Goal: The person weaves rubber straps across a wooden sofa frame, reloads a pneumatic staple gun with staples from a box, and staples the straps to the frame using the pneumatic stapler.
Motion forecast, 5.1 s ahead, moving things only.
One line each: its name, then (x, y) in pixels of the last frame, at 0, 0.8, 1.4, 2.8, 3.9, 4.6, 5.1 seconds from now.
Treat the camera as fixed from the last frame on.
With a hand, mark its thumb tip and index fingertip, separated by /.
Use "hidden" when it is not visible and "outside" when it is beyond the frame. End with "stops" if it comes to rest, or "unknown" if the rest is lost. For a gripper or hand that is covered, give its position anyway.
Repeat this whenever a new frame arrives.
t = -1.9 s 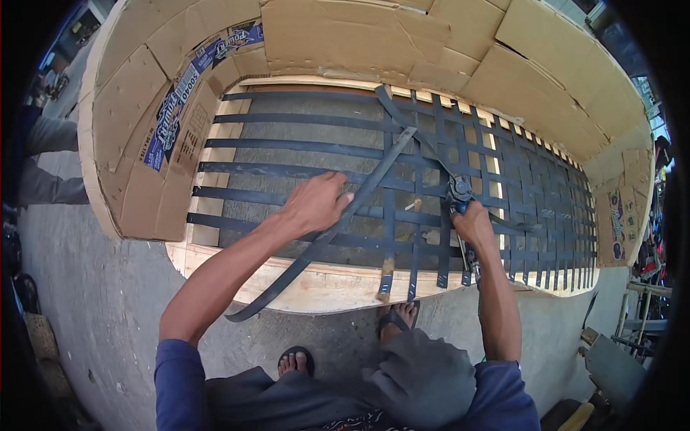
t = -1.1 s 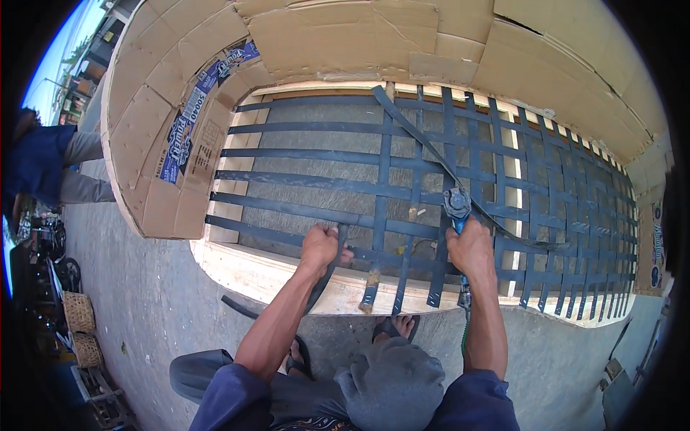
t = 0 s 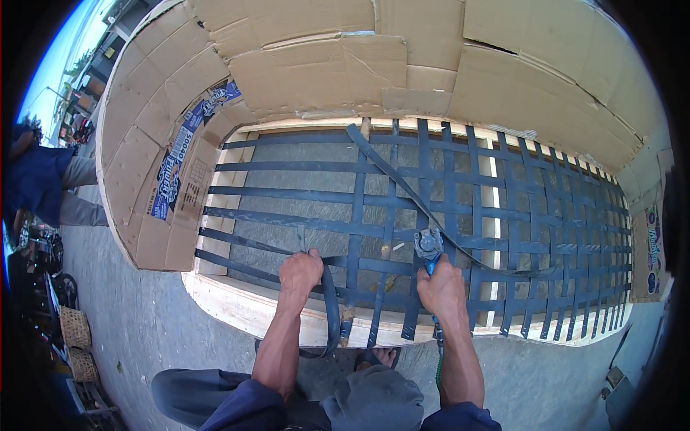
long black rubber strap: (332, 318) (330, 272) (350, 259) (338, 227) (343, 239) (346, 226) (345, 234)
blue pneumatic staple gun: (430, 252) (427, 257) (433, 257) (434, 234) (435, 234) (435, 236) (436, 242)
cardboard-covered sofa backrest: (415, 59) (415, 59) (415, 59) (415, 59) (415, 59) (415, 59) (408, 41)
left hand: (316, 253)/(307, 263) (330, 161)/(330, 171) (336, 192)/(342, 193) (332, 107)/(332, 110) (335, 152)/(338, 151) (323, 138)/(319, 135) (354, 50)/(306, 4)
right hand: (425, 271)/(438, 265) (420, 277)/(437, 271) (426, 275)/(445, 267) (414, 246)/(446, 225) (415, 246)/(447, 226) (415, 250)/(449, 227) (415, 257)/(449, 233)

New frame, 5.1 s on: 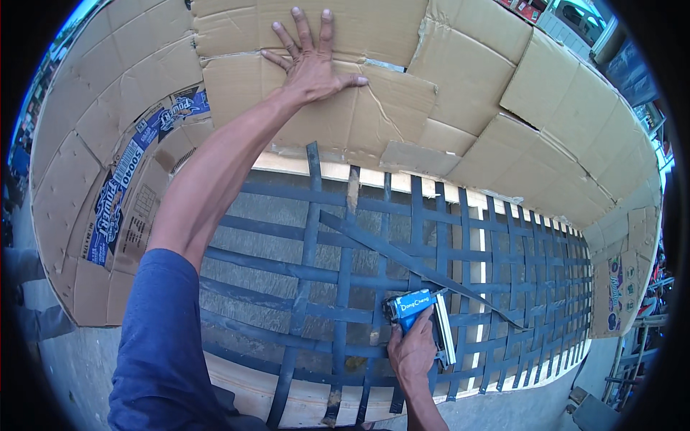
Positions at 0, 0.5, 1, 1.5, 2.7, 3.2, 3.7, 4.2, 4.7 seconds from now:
long black rubber strap: (303, 286) (303, 286) (306, 290) (310, 289) (318, 300) (331, 287) stops
blue pneumatic staple gun: (419, 315) (424, 330) (421, 326) (421, 325) (406, 235) (333, 159) (341, 162) stops
left hand: (362, 86)/(325, 15) (339, 85)/(310, 44) (314, 198)/(304, 203) (316, 187)/(305, 195) (319, 186)/(315, 200) (325, 187)/(321, 204) (327, 194)/(323, 213) (328, 195)/(325, 210) (328, 195)/(326, 208)
right hand: (396, 330)/(434, 306) (402, 344)/(436, 320) (399, 341)/(434, 317) (401, 339)/(436, 317) (395, 243)/(406, 259) (323, 161)/(338, 171) (333, 165)/(344, 179) (339, 163)/(350, 177) (337, 164)/(343, 174)

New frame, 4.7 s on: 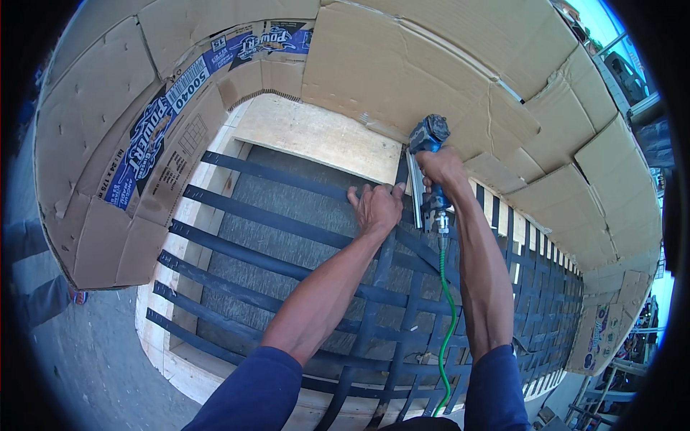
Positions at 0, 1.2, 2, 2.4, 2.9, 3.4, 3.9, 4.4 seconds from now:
long black rubber strap: (378, 284) (362, 323) (364, 342) (364, 342) (362, 337) (367, 324) (368, 320) (364, 329)
blue pneumatic staple gun: (429, 159) (452, 419) outside outside (358, 422) (363, 424) (373, 425) outside
left hand: (399, 186)/(389, 198) (304, 403)/(333, 383) outside outside outside outside outside outside
right hand: (420, 159)/(423, 170) (443, 422)/(439, 426) outside outside outside (351, 430)/(361, 430) outside/(364, 430) outside

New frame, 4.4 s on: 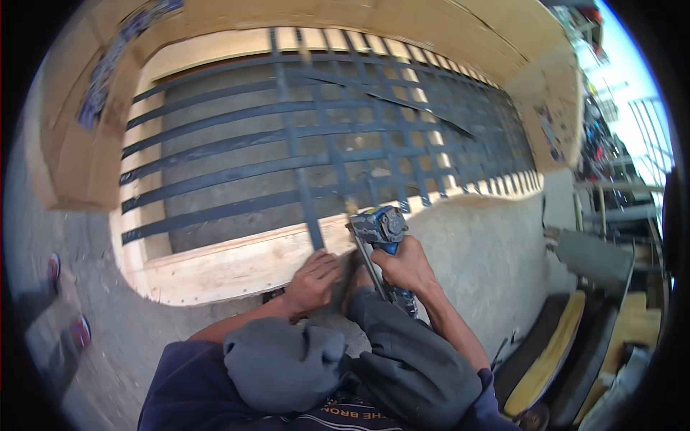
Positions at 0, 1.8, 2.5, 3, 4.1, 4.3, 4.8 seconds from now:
blue pneumatic staple gun: (382, 241) (488, 351) (487, 384) (488, 374) (471, 379) stops
left hand: (335, 280)/(341, 271) (478, 354)/(471, 355) (488, 378)/(485, 377) (486, 369)/(484, 369) (466, 375)/(464, 376) stops
right hand: (376, 253)/(384, 259) outside outside outside outside outside outside

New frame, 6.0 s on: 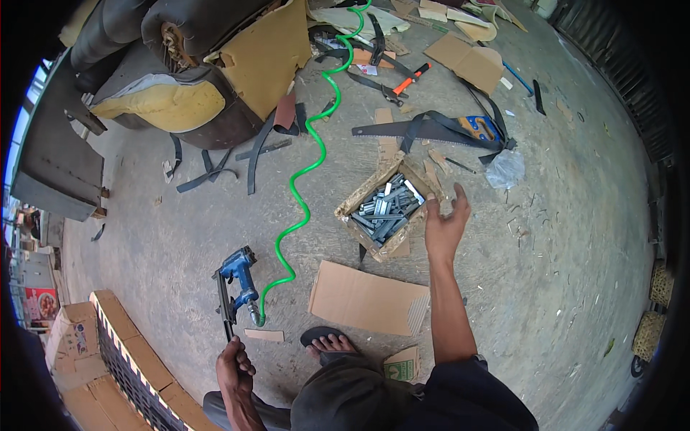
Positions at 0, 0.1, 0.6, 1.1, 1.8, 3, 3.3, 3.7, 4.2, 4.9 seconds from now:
blue pneumatic staple gun: (236, 280) (237, 280) (239, 283) (234, 270) (254, 245) (296, 229) (305, 238) (306, 272) (282, 249) (243, 210)
strip of metal staples: hidden hidden hidden (420, 188) (416, 199) (321, 185) (339, 192) hidden hidden hidden
left hand: (233, 337)/(238, 345) (235, 337)/(240, 345) (243, 337)/(248, 347) (248, 336)/(253, 352) (268, 328)/(259, 341) (295, 326)/(279, 328) (308, 320)/(296, 315) (315, 301)/(300, 296) (307, 302)/(288, 293) (261, 326)/(253, 342)
right hand: (431, 196)/(450, 181) (419, 205)/(424, 187) (409, 217)/(401, 212) (424, 194)/(425, 178) (421, 169)/(423, 159) (327, 142)/(341, 138) (340, 157)/(346, 148) (355, 125)/(357, 120) (398, 142)/(403, 141) (297, 193)/(297, 199)

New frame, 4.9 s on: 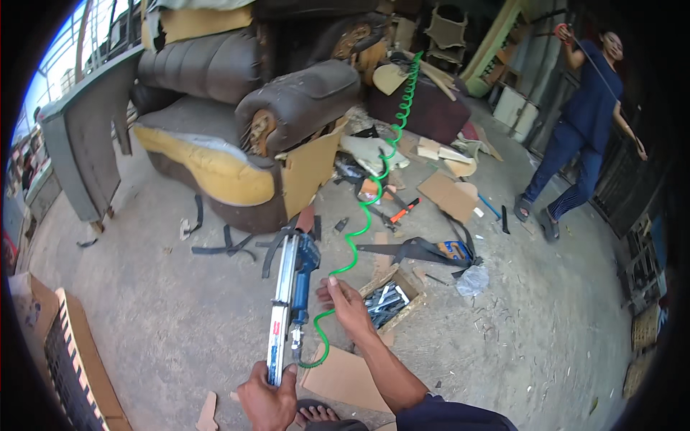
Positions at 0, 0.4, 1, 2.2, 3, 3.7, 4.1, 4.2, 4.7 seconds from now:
blue pneumatic staple gun: (294, 278) (288, 266) (273, 308) hidden hidden hidden hidden hidden hidden
left hand: (286, 369)/(273, 383) (291, 366)/(276, 382) (224, 345)/(210, 330) unknown
right hand: (329, 278)/(321, 285) (306, 279)/(295, 274) (282, 302)/(268, 309) unknown

